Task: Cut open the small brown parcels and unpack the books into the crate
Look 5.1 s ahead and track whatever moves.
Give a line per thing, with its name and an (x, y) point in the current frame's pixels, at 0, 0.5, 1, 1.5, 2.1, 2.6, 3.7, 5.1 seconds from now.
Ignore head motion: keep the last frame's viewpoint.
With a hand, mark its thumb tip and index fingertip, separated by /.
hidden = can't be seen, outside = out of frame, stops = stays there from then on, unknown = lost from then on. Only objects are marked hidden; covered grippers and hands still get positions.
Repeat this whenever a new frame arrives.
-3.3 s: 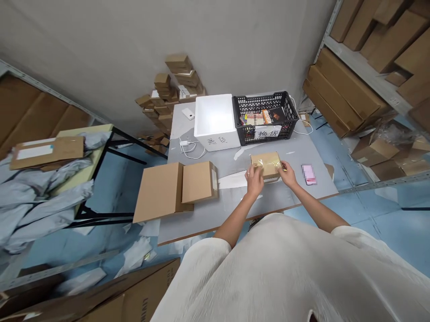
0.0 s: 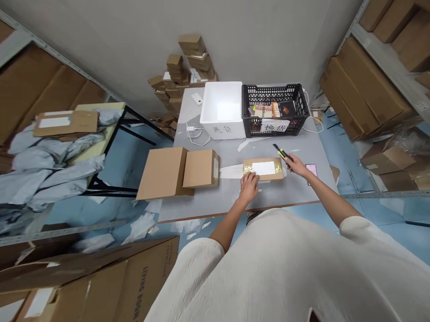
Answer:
black and yellow utility knife: (284, 155) (257, 169) (253, 170) (258, 169) (275, 168) (295, 166) (299, 168) (297, 172)
left hand: (254, 185)/(260, 176) (252, 187)/(256, 174) (251, 186)/(256, 174) (250, 187)/(255, 174) (250, 187)/(254, 175) (250, 186)/(253, 175) (266, 181)/(269, 170) (265, 169)/(270, 161)
right hand: (284, 160)/(282, 159) (262, 171)/(260, 169) (261, 171)/(259, 169) (265, 170)/(264, 170) (281, 168)/(280, 169) (300, 167)/(298, 167) (297, 171)/(295, 170) (294, 174)/(291, 171)

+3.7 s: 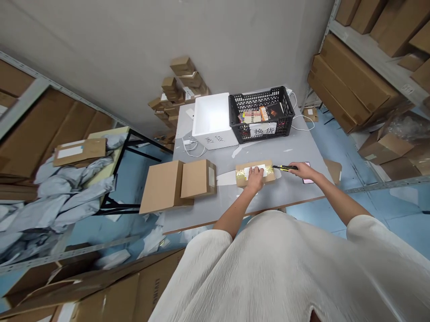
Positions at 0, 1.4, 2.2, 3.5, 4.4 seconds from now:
black and yellow utility knife: (286, 167) (286, 172) (282, 172) (261, 162) (268, 169)
left hand: (261, 184)/(263, 172) (258, 172)/(262, 163) (260, 172)/(264, 159) (251, 185)/(252, 177) (260, 170)/(256, 162)
right hand: (289, 171)/(287, 170) (286, 173)/(283, 171) (285, 176)/(281, 170) (262, 165)/(261, 162) (265, 171)/(268, 172)

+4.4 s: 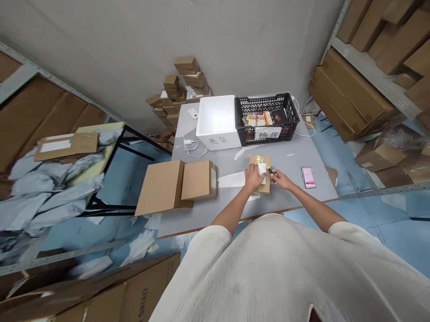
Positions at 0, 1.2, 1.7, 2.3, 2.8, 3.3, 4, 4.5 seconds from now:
black and yellow utility knife: (273, 172) (283, 174) (278, 172) (284, 179) (289, 174) (282, 178) (281, 180) (291, 172)
left hand: (264, 173)/(260, 164) (263, 187)/(266, 177) (262, 189)/(265, 179) (262, 189)/(265, 179) (264, 181)/(265, 168) (262, 178)/(263, 167) stops
right hand: (270, 174)/(272, 175) (282, 174)/(283, 177) (281, 172)/(279, 172) (284, 182)/(286, 184) (286, 176)/(289, 178) (284, 182)/(280, 177) (283, 183)/(280, 177) (290, 175)/(288, 169)

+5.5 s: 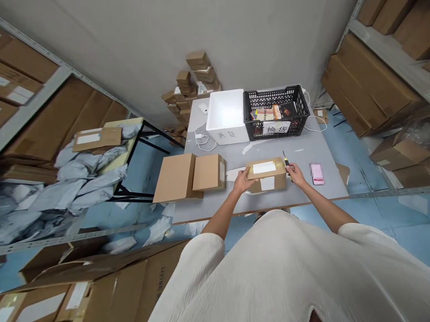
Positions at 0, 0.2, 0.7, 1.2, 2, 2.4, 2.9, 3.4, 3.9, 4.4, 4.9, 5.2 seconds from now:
small brown taped parcel with white label: (266, 174) (269, 177) (266, 165) (268, 170) (268, 166) stops
black and yellow utility knife: (287, 163) (289, 164) (288, 169) (290, 166) (278, 160) (266, 165) (264, 164) (269, 163) (284, 161) (302, 160) (301, 165) (301, 166)
left hand: (256, 180)/(249, 167) (259, 176)/(251, 167) (257, 178)/(253, 170) (255, 179)/(250, 173) (253, 176)/(256, 170) (254, 178)/(257, 169) (254, 178)/(258, 169) (253, 179)/(257, 169) (252, 179)/(256, 170) (251, 179)/(255, 171) (274, 175)/(274, 165) (275, 174)/(273, 163)
right hand: (285, 165)/(286, 166) (287, 165)/(289, 166) (286, 170)/(288, 172) (289, 168)/(290, 168) (280, 160)/(278, 165) (264, 166)/(265, 167) (262, 165)/(264, 167) (267, 165)/(269, 166) (281, 164)/(284, 164) (301, 161)/(303, 162) (303, 165)/(305, 172) (300, 169)/(302, 172)

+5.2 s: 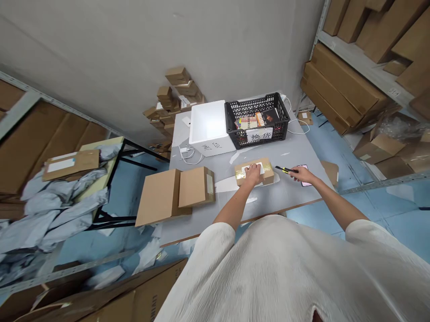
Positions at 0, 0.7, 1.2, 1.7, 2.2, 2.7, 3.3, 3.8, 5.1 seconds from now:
black and yellow utility knife: (288, 170) (278, 165) (278, 166) (283, 169) (281, 169) (281, 174) (281, 173) (291, 163) (265, 172)
left hand: (263, 180)/(261, 170) (263, 184)/(261, 172) (263, 184)/(261, 172) (262, 183)/(262, 171) (259, 171)/(261, 165) (261, 172)/(264, 162) (264, 172)/(265, 162) (262, 173)/(264, 164) (252, 175)/(248, 167)
right hand: (287, 173)/(290, 175) (283, 164)/(281, 165) (279, 169)/(282, 169) (284, 171)/(289, 172) (282, 172)/(279, 170) (284, 176)/(280, 171) (283, 175)/(279, 171) (290, 166)/(289, 161) (263, 174)/(265, 174)

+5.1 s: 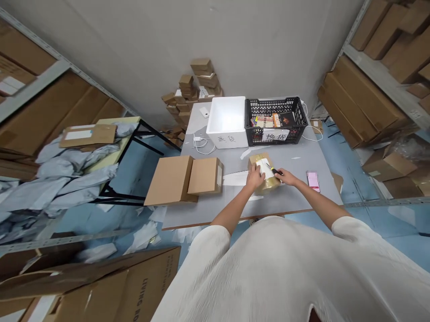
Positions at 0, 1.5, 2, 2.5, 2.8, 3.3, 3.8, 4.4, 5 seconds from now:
small brown taped parcel with white label: (264, 173) (256, 176) stops
black and yellow utility knife: (276, 172) (281, 174) (286, 185) (285, 178) (283, 183) (283, 182) (283, 180) (293, 170) (283, 173)
left hand: (262, 173)/(260, 165) (265, 187)/(267, 177) (264, 186)/(267, 175) (263, 174)/(265, 169) (264, 175)/(269, 169) (265, 174)/(270, 167) (263, 177)/(268, 170) (262, 177)/(266, 170) (252, 180)/(251, 172)
right hand: (274, 174)/(275, 174) (284, 175)/(283, 175) (285, 186)/(288, 189) (287, 180)/(284, 180) (284, 185)/(282, 180) (284, 185)/(282, 179) (283, 182)/(281, 176) (291, 174)/(290, 168) (283, 176)/(283, 172)

